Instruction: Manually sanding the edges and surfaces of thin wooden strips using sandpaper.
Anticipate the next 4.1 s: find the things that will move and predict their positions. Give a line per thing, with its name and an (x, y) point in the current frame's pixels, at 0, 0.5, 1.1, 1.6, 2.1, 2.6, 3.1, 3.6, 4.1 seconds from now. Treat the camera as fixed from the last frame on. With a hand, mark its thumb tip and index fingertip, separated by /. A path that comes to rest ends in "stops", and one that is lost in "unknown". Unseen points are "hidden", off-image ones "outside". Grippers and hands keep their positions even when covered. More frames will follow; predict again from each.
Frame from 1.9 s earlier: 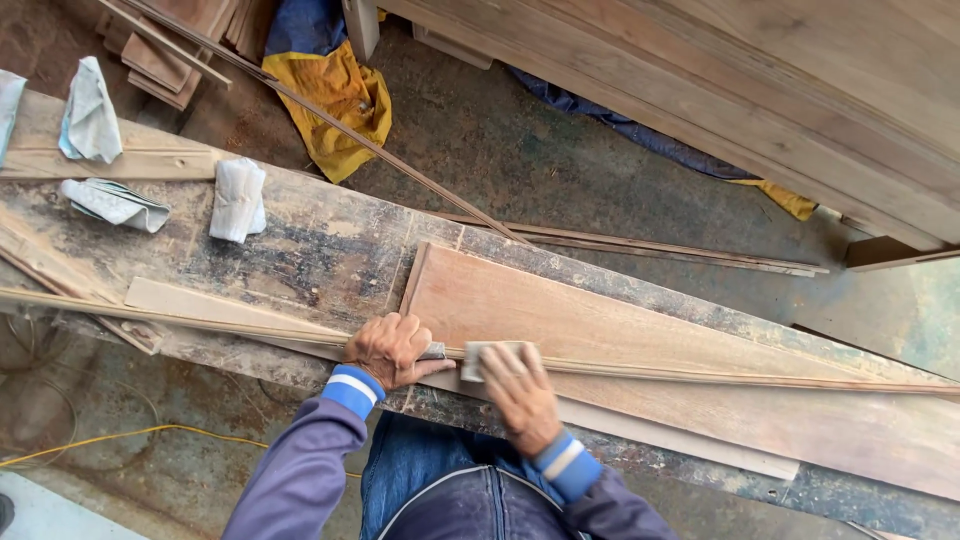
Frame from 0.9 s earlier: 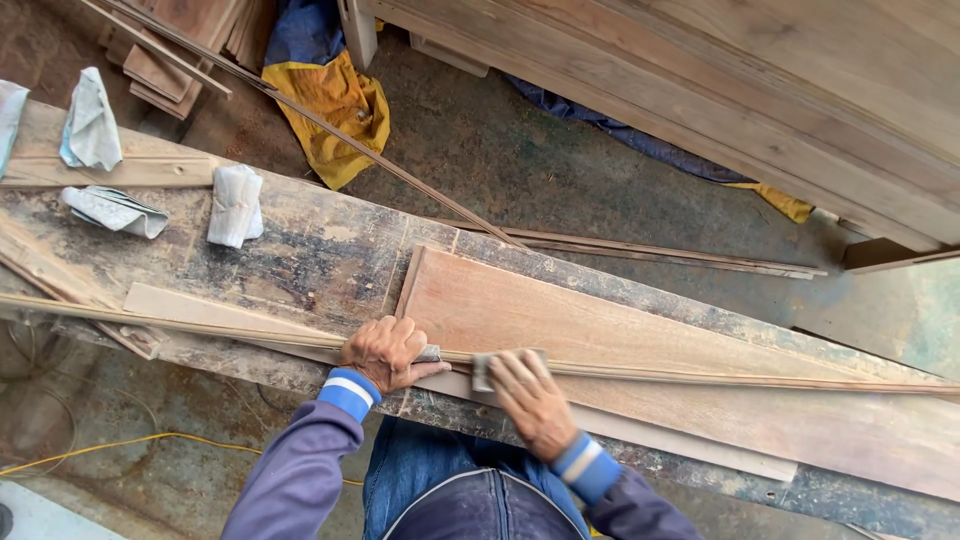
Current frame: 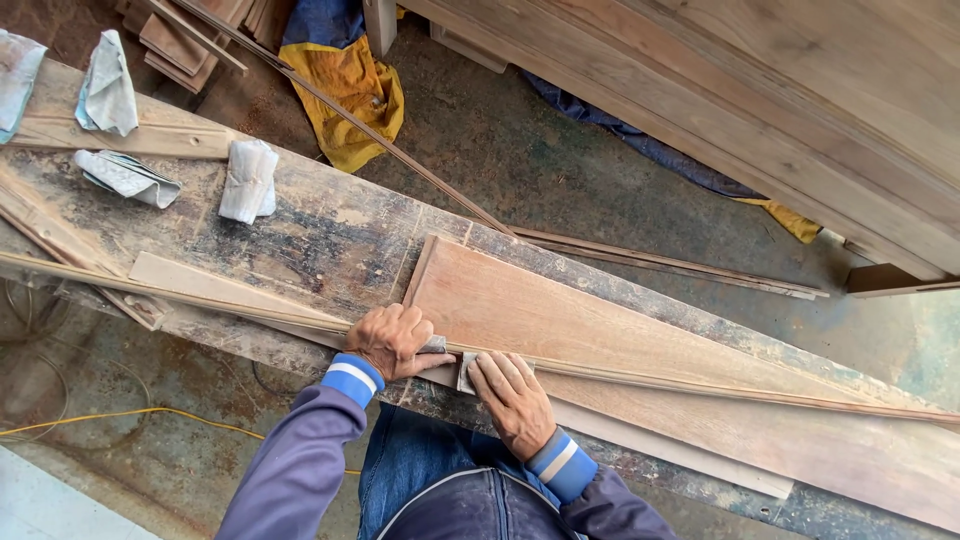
folded sandpaper piece: (474, 370) (496, 371) (483, 367) (479, 369) (487, 370) (477, 369) (458, 363) (466, 365) (497, 367)
right hand: (489, 402)/(471, 364) (513, 389)/(496, 360) (506, 389)/(487, 356) (498, 384)/(484, 357) (507, 399)/(489, 362) (496, 391)/(481, 357) (480, 385)/(462, 352) (489, 390)/(471, 355) (520, 389)/(500, 358)

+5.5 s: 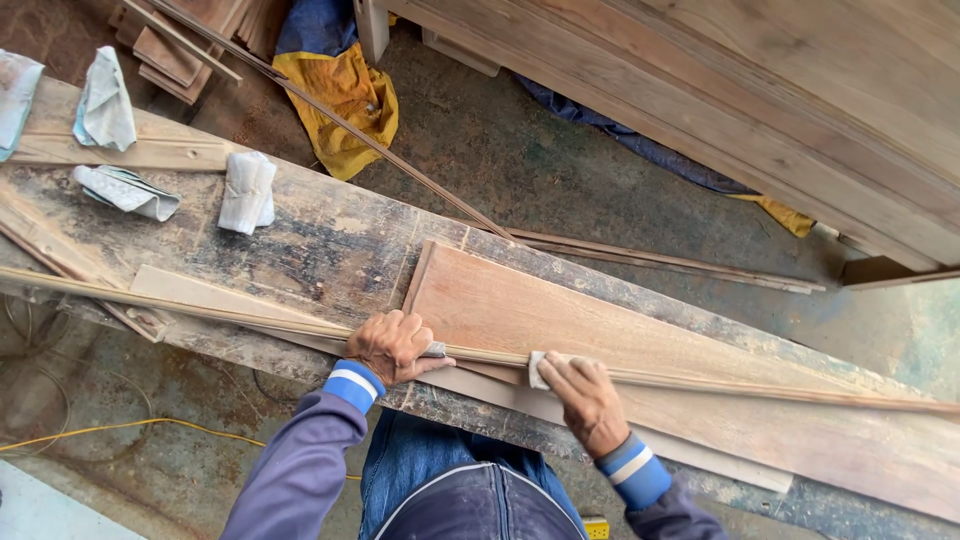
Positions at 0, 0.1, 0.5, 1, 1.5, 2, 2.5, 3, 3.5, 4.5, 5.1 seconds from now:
long thin wooden strip: (473, 354) (470, 353) (454, 351) (465, 354) (442, 352) (416, 348) (384, 345) (382, 344) (389, 344) stops
folded sandpaper piece: (542, 369) (520, 380) (457, 372) (519, 372) (516, 374) (456, 371) (401, 363) (407, 365) (426, 376) (421, 367) (425, 364)
small grey sandpaper scrap: (435, 349) (436, 349) (433, 349) (428, 348) (350, 337) stops
left hand: (449, 362)/(417, 345) (450, 363)/(418, 345) (443, 364)/(417, 343) (437, 362)/(404, 341) (360, 352)/(326, 335) stops
right hand: (564, 391)/(542, 362) (548, 392)/(525, 366) (484, 403)/(459, 365) (537, 382)/(519, 365) (534, 389)/(516, 367) (479, 396)/(456, 360) (425, 392)/(400, 356) (435, 387)/(410, 354) (449, 398)/(425, 364) (435, 386)/(417, 354) (442, 383)/(428, 354)

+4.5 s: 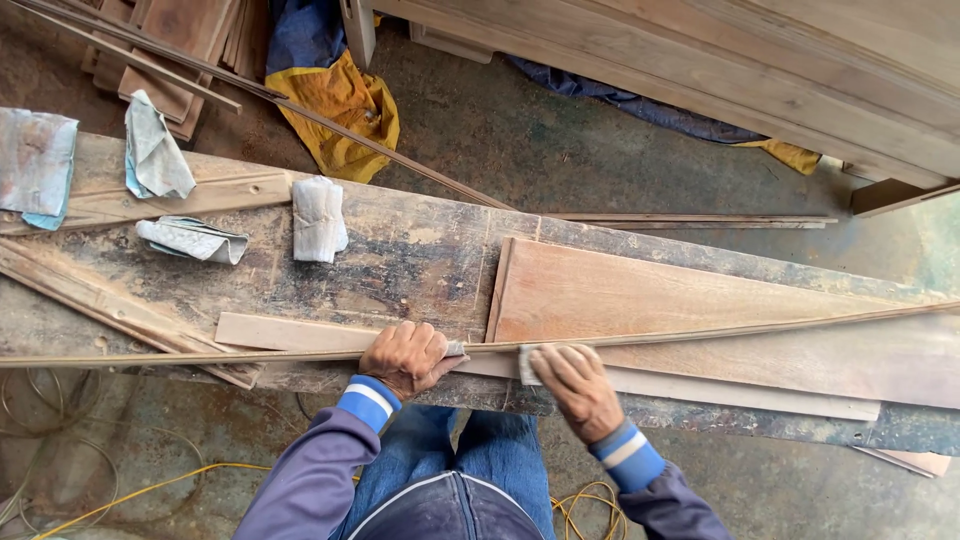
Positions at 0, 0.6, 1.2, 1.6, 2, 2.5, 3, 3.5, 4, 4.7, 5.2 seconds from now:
long thin wooden strip: (499, 347) (498, 345) (484, 345) (486, 345) (496, 347) (485, 344) (486, 345) (480, 343) (478, 343) (483, 346) (450, 344)
folded sandpaper piece: (531, 363) (532, 360) (498, 362) (505, 363) (547, 370) (477, 364) (488, 369) (498, 363) (504, 362) (519, 349) (496, 360)
small grey sandpaper scrap: (454, 348) (455, 345) (453, 346) (453, 347) (452, 348) (451, 347) (454, 346) (452, 344) (452, 345) (446, 346) (363, 350)
left hand: (462, 357)/(433, 347) (464, 354)/(435, 345) (463, 355)/(433, 347) (462, 355)/(430, 348) (461, 356)/(429, 349) (457, 356)/(429, 346) (459, 356)/(432, 347) (463, 353)/(430, 348) (461, 354)/(431, 346) (449, 356)/(419, 343) (366, 361)/(346, 341)
right hand: (546, 378)/(528, 351) (550, 375)/(536, 349) (518, 380)/(506, 349) (535, 373)/(520, 347) (567, 384)/(552, 358) (498, 386)/(484, 355) (504, 391)/(490, 358) (516, 388)/(500, 356) (527, 381)/(509, 349) (543, 363)/(523, 333) (526, 371)/(502, 345)

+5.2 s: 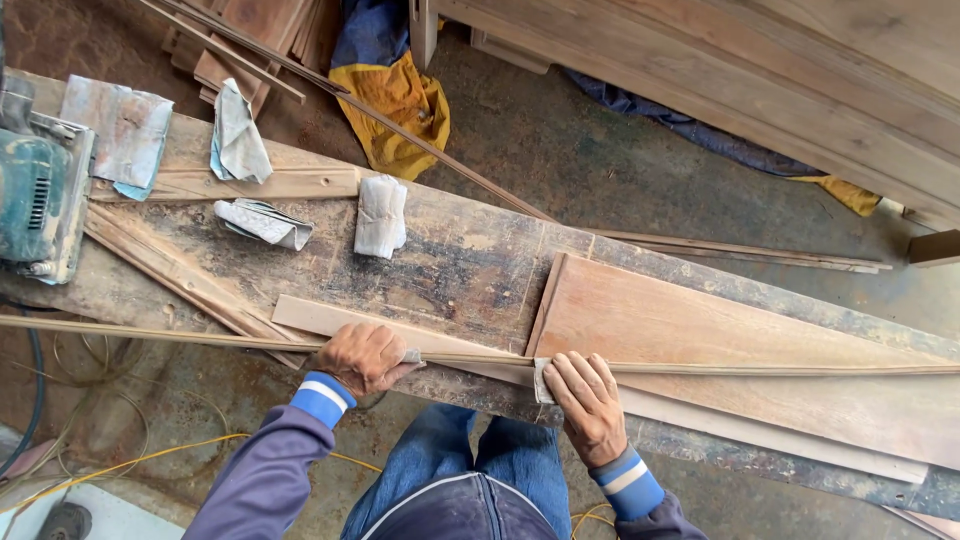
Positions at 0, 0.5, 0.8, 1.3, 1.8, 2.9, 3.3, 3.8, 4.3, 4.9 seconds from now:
long thin wooden strip: (498, 359) (486, 361) (475, 359) (473, 355) (460, 359) (481, 356) (481, 356) (484, 355) stops
folded sandpaper piece: (545, 380) (535, 380) (500, 379) (495, 375) (481, 375) (526, 372) (533, 374) (538, 372) (545, 373) (559, 374)
right hand: (573, 393)/(553, 366) (558, 400)/(538, 370) (520, 398)/(504, 367) (511, 398)/(494, 364) (491, 398)/(477, 364) (534, 391)/(521, 359) (544, 394)/(527, 362) (549, 393)/(533, 361) (558, 393)/(543, 362) (582, 392)/(560, 363)

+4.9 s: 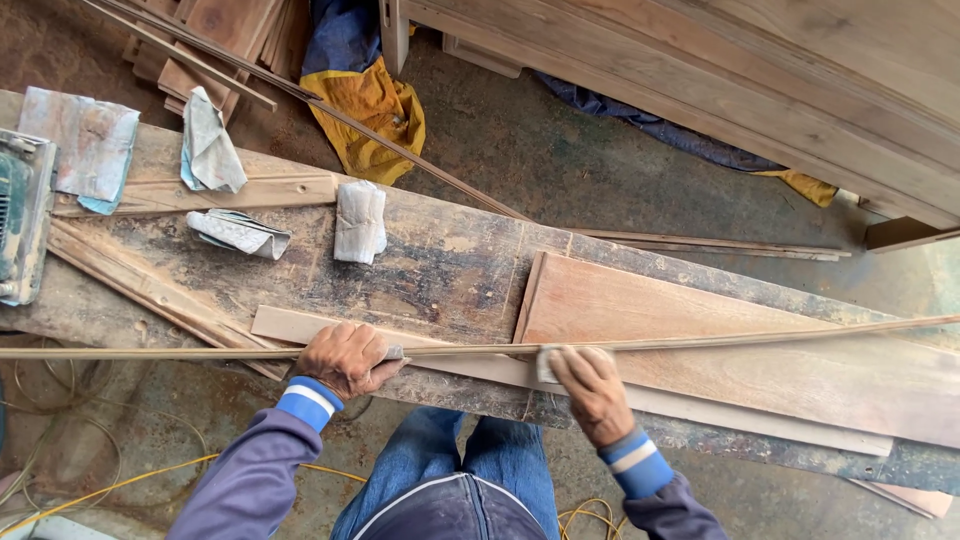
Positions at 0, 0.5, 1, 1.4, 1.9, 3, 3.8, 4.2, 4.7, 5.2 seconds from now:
long thin wooden strip: (480, 349) (486, 346) (482, 349) (473, 347) (471, 345) (599, 328) (601, 316) (612, 316) (594, 322) (569, 326)
folded sandpaper piece: (547, 364) (589, 356) (585, 360) (505, 365) (437, 364) (719, 322) (690, 293) (702, 290) (659, 302) (615, 306)
small grey sandpaper scrap: (394, 353) (390, 353) (392, 354) (390, 352) (388, 352) (466, 339) (506, 327) (521, 323) stops
left hand: (396, 365)/(380, 350) (392, 364)/(376, 349) (396, 364)/(378, 349) (394, 363)/(375, 348) (393, 363)/(373, 349) (472, 353)/(454, 331) (508, 316)/(478, 324) (513, 308)/(493, 321) stops
right hand: (571, 382)/(549, 354) (603, 372)/(581, 348) (603, 371)/(583, 348) (533, 378)/(512, 352) (463, 388)/(445, 351) (723, 342)/(726, 318) (699, 302)/(708, 291) (711, 299)/(716, 288) (668, 312)/(667, 302) (623, 314)/(615, 310)

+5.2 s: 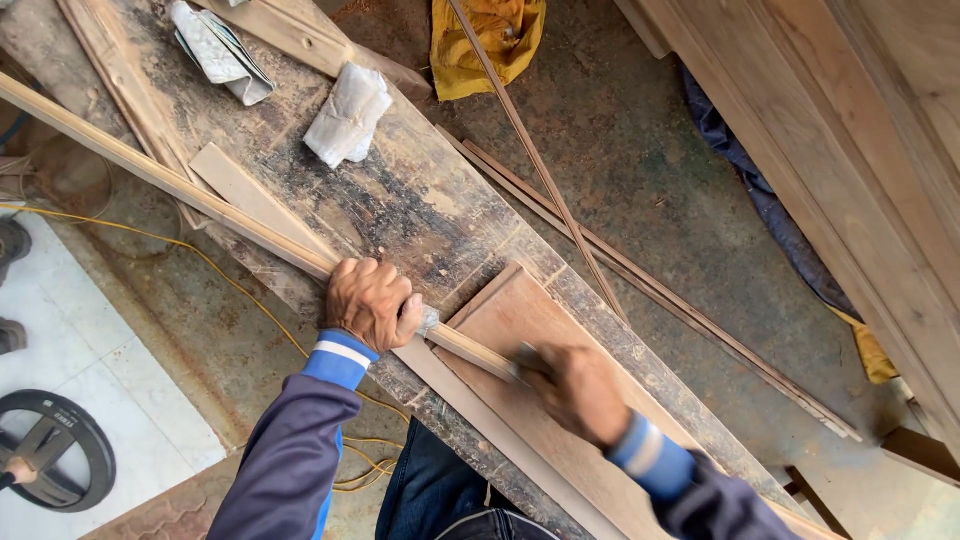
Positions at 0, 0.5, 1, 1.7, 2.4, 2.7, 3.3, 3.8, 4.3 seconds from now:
long thin wooden strip: (466, 348) (455, 343) (458, 341) (438, 335) (449, 341) (429, 334) (443, 345) (455, 351) (459, 355)
folded sandpaper piece: (525, 360) (504, 365) (530, 353) (469, 321) (505, 350) (451, 319) (498, 354) (528, 372) (517, 366)
left hand: (419, 293)/(397, 298) (411, 291)/(394, 298) (412, 290)/(393, 297) (410, 291)/(391, 298) (409, 292)/(391, 297) (408, 292)/(391, 299) stops
right hand: (526, 373)/(523, 364) (502, 371)/(500, 367) (523, 369)/(528, 362) (471, 339)/(486, 342) (490, 357)/(494, 358) (449, 336)/(466, 334) (489, 362)/(494, 357) (516, 381)/(524, 379) (511, 376)/(512, 368)

